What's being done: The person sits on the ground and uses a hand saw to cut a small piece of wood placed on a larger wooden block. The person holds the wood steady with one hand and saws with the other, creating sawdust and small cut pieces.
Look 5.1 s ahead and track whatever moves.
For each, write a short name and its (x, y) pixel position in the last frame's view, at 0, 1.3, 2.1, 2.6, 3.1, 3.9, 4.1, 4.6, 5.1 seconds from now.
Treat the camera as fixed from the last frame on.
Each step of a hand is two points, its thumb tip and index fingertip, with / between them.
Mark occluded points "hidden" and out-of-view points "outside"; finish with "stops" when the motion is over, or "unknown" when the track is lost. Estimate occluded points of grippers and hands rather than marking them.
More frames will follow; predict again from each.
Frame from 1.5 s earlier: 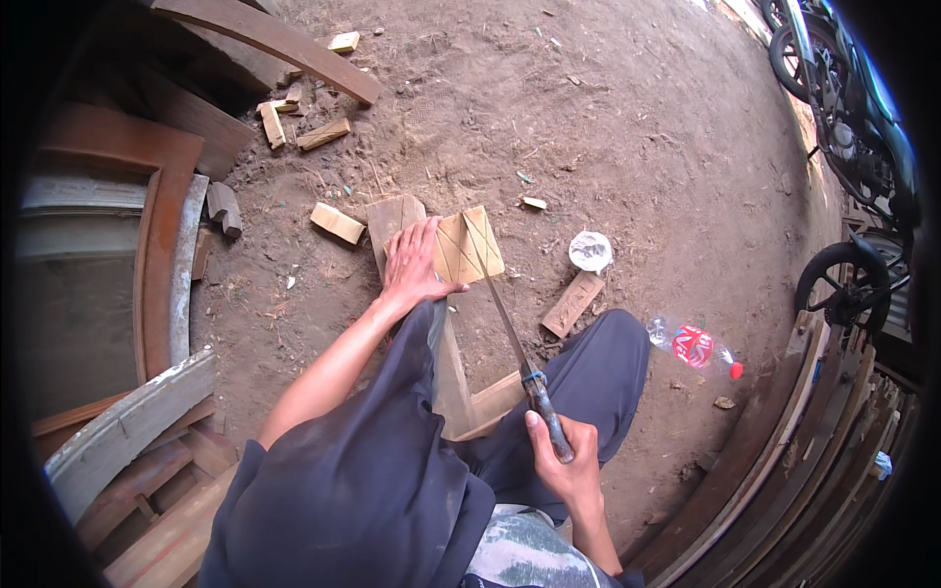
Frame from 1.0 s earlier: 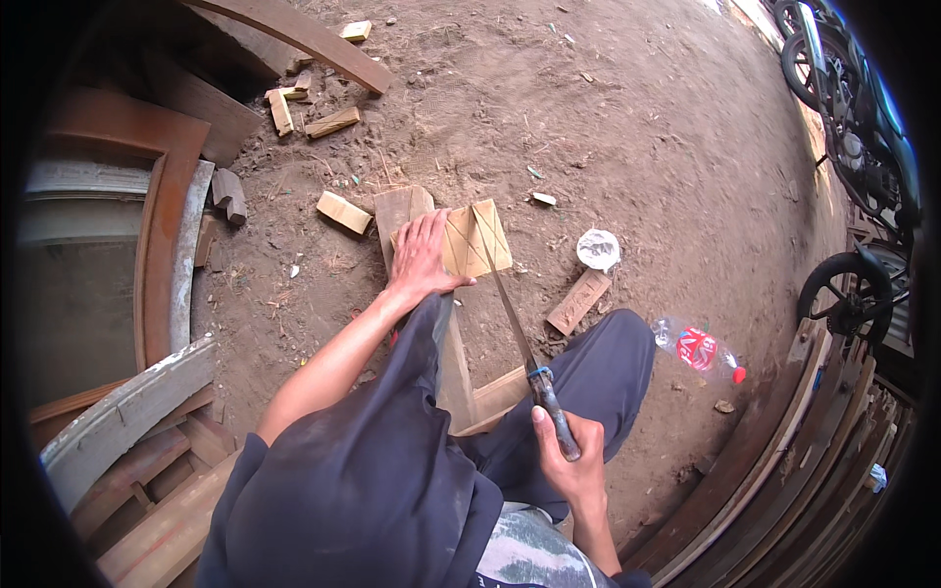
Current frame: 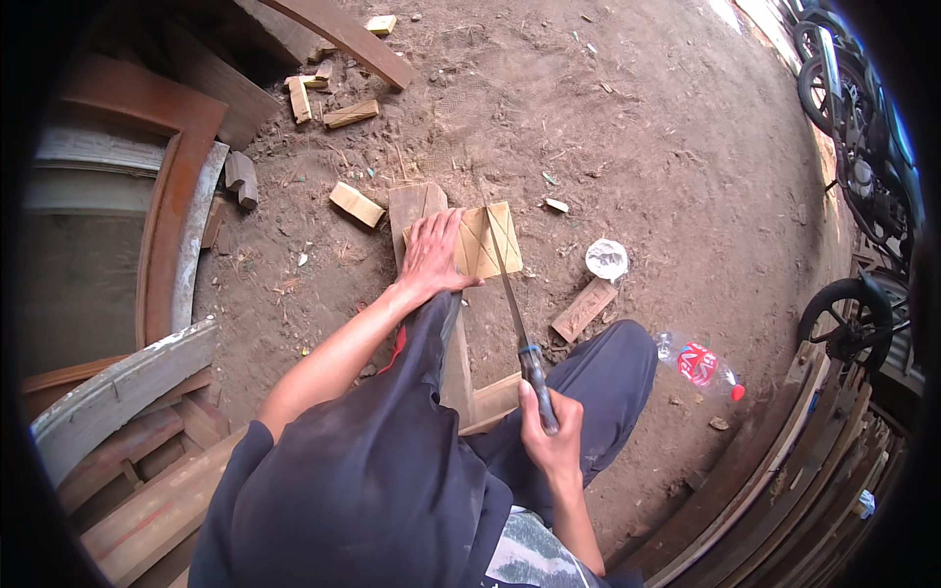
hand saw: (516, 312) (526, 334) (530, 336) (526, 329) (514, 303) (520, 322) (518, 304) (522, 324) (526, 339)
left hand: (483, 283)/(460, 207) (483, 283)/(460, 209) (480, 282)/(458, 207) (480, 282)/(457, 206) (482, 282)/(459, 207) (465, 275)/(461, 210) (469, 278)/(459, 208) (476, 285)/(457, 210) (480, 285)/(459, 210)
right hand: (526, 388)/(540, 424) (533, 401)/(544, 435) (540, 405)/(554, 439) (532, 394)/(546, 429) (521, 381)/(536, 416) (526, 389)/(542, 424) (524, 381)/(539, 416) (531, 392)/(547, 425) (534, 409)/(544, 442)

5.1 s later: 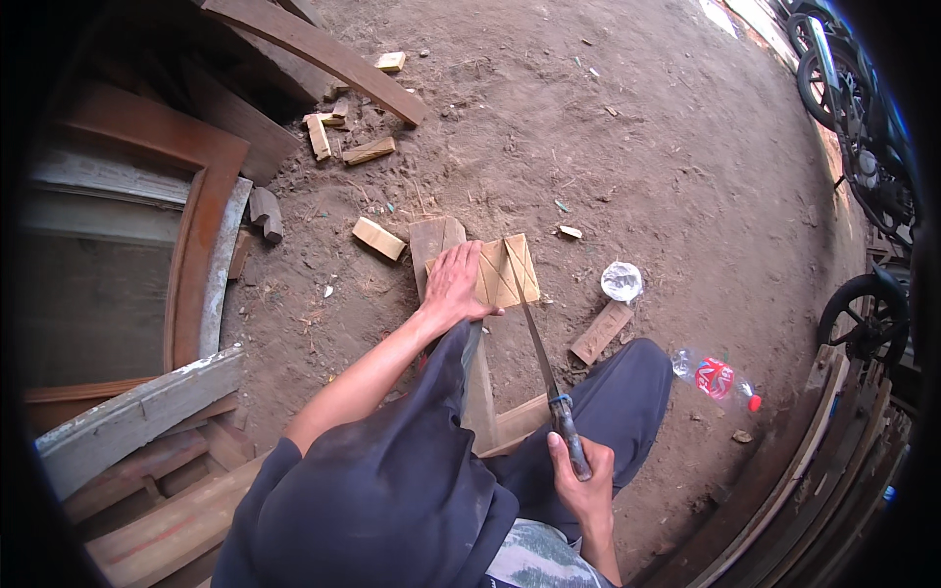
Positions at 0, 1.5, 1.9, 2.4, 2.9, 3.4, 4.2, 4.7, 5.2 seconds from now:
hand saw: (543, 362) (538, 350) (542, 359) (530, 338) (527, 316) (530, 334) (528, 323) (533, 340) (541, 354)
right hand: (551, 428)/(562, 460) (544, 417)/(554, 446) (550, 425)/(562, 457) (536, 409)/(552, 443) (529, 394)/(546, 428) (539, 406)/(553, 434) (537, 399)/(552, 430) (541, 411)/(558, 444) (549, 427)/(564, 458)

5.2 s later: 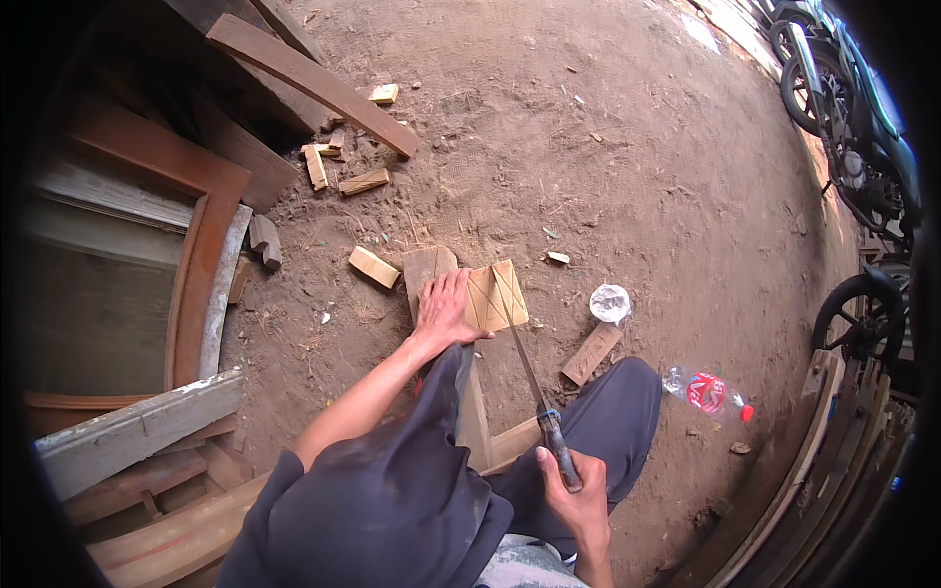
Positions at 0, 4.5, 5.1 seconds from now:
left hand: (489, 337)/(464, 268) (486, 338)/(466, 266) (531, 435)/(551, 426)
right hand: (540, 445)/(556, 475) (530, 448)/(548, 473) (607, 517)/(613, 508)

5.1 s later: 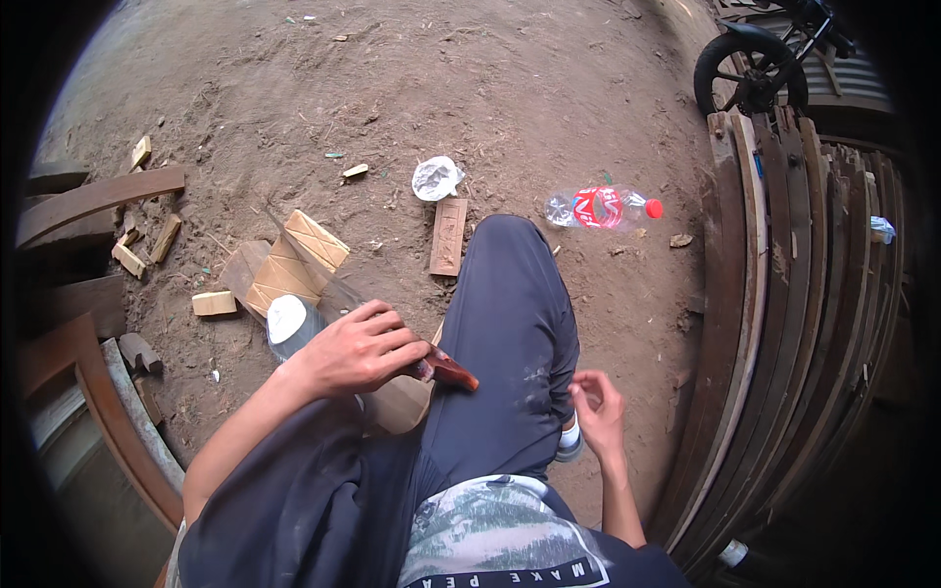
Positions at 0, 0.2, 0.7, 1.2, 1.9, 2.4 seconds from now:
hand saw: (357, 306) (363, 305) (357, 317) (351, 317) (349, 315) (350, 331)
left hand: (411, 369)/(421, 349) (416, 362)/(422, 340) (412, 359)/(415, 342) (398, 354)/(411, 337) (390, 357)/(404, 337) (365, 354)/(383, 336)
right hand: (570, 391)/(571, 379) (541, 442)/(541, 434) (534, 431)/(529, 419) (524, 407)/(521, 394) (522, 406)/(523, 392) (536, 416)/(554, 405)

